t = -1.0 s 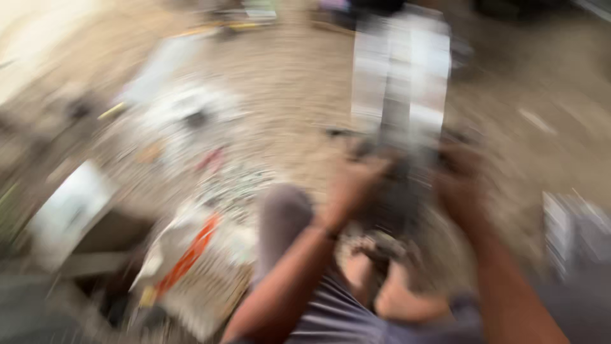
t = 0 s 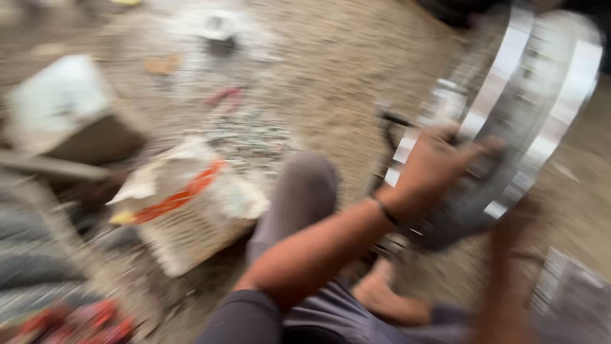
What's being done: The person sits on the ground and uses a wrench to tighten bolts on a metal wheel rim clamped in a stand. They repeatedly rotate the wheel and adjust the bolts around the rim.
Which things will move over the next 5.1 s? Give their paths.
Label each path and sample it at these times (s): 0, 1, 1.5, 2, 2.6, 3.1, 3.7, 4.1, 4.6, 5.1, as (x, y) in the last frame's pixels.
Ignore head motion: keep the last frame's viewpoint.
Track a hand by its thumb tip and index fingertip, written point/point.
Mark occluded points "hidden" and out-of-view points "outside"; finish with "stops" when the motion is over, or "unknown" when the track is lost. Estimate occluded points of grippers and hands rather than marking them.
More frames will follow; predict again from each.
chrome spoked wheel rim: (506, 129) (495, 131) (499, 142) (497, 145) (494, 123) (503, 123) (511, 132) (496, 154) (412, 127) (416, 128)
small metal spoke wrench: hidden hidden hidden hidden hidden hidden hidden (509, 179) (554, 196) (550, 209)
left hand: (494, 146)/(485, 154) (481, 148)/(476, 151) (510, 154)/(489, 165) (504, 169)/(484, 182) (477, 156)/(487, 153) (490, 145)/(481, 162) (504, 146)/(492, 164) (483, 123)/(466, 144) (374, 224)/(378, 213) (381, 220)/(385, 215)
right hand: (513, 165)/(497, 171) (480, 194)/(466, 205) (519, 188)/(507, 193) (517, 181)/(507, 180) (549, 121)/(533, 153) (521, 184)/(491, 209) (554, 172)/(521, 191) (513, 188)/(503, 196) (573, 201)/(564, 197) (570, 212)/(560, 207)

